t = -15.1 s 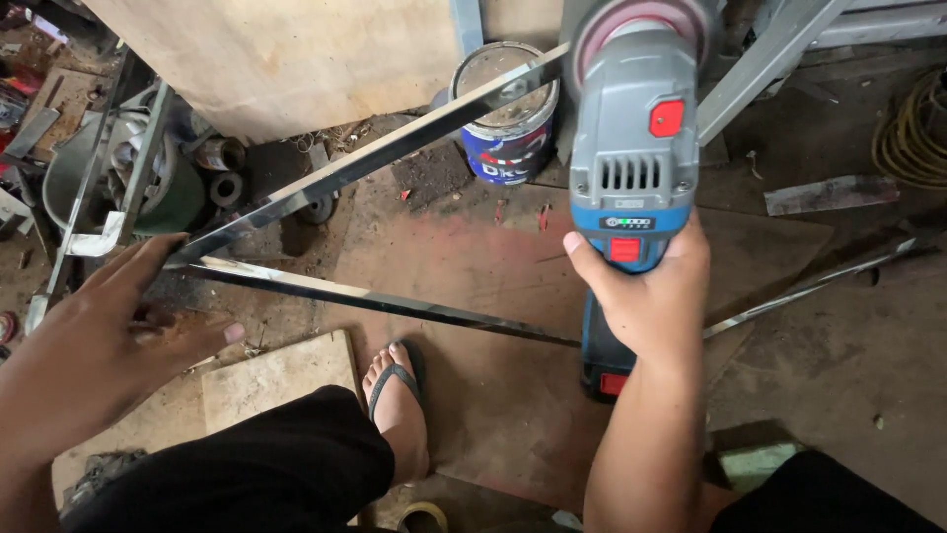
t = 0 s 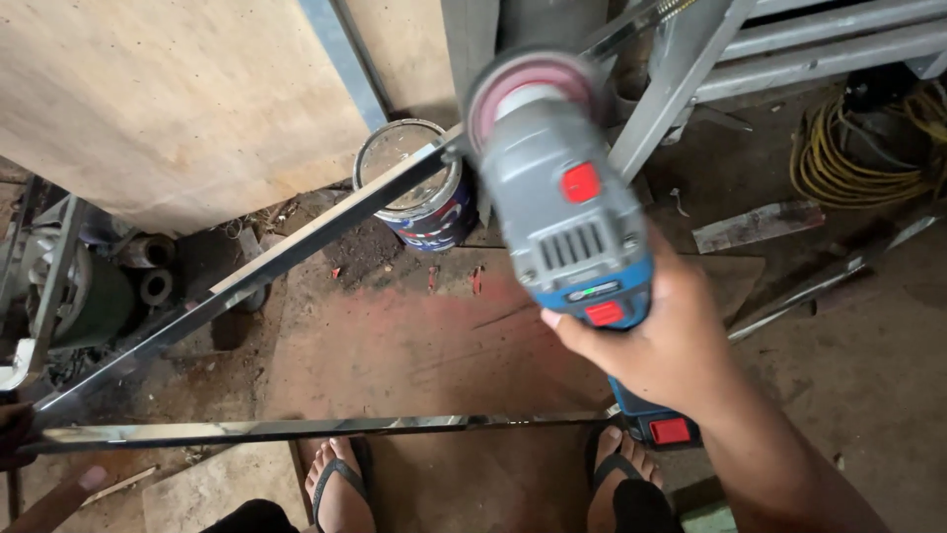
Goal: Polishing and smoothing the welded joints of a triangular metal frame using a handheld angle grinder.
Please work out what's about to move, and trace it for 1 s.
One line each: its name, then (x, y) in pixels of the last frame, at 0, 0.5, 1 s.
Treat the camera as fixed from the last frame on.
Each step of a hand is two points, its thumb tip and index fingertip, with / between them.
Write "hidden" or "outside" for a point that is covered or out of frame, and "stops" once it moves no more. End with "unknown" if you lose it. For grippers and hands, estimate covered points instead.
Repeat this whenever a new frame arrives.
blue and gray cordless angle grinder: (568, 234) (549, 240) (541, 259)
right hand: (552, 314)/(587, 234) (540, 324)/(573, 240) (527, 342)/(557, 264)

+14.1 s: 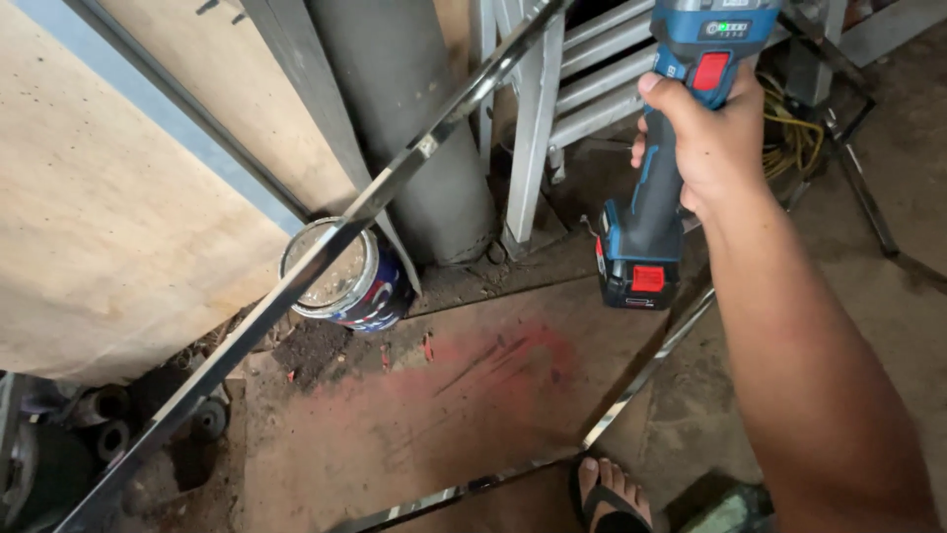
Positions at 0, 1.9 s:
blue and gray cordless angle grinder: (715, 18) (595, 105)
right hand: (645, 77)/(681, 72) (562, 211)/(594, 206)

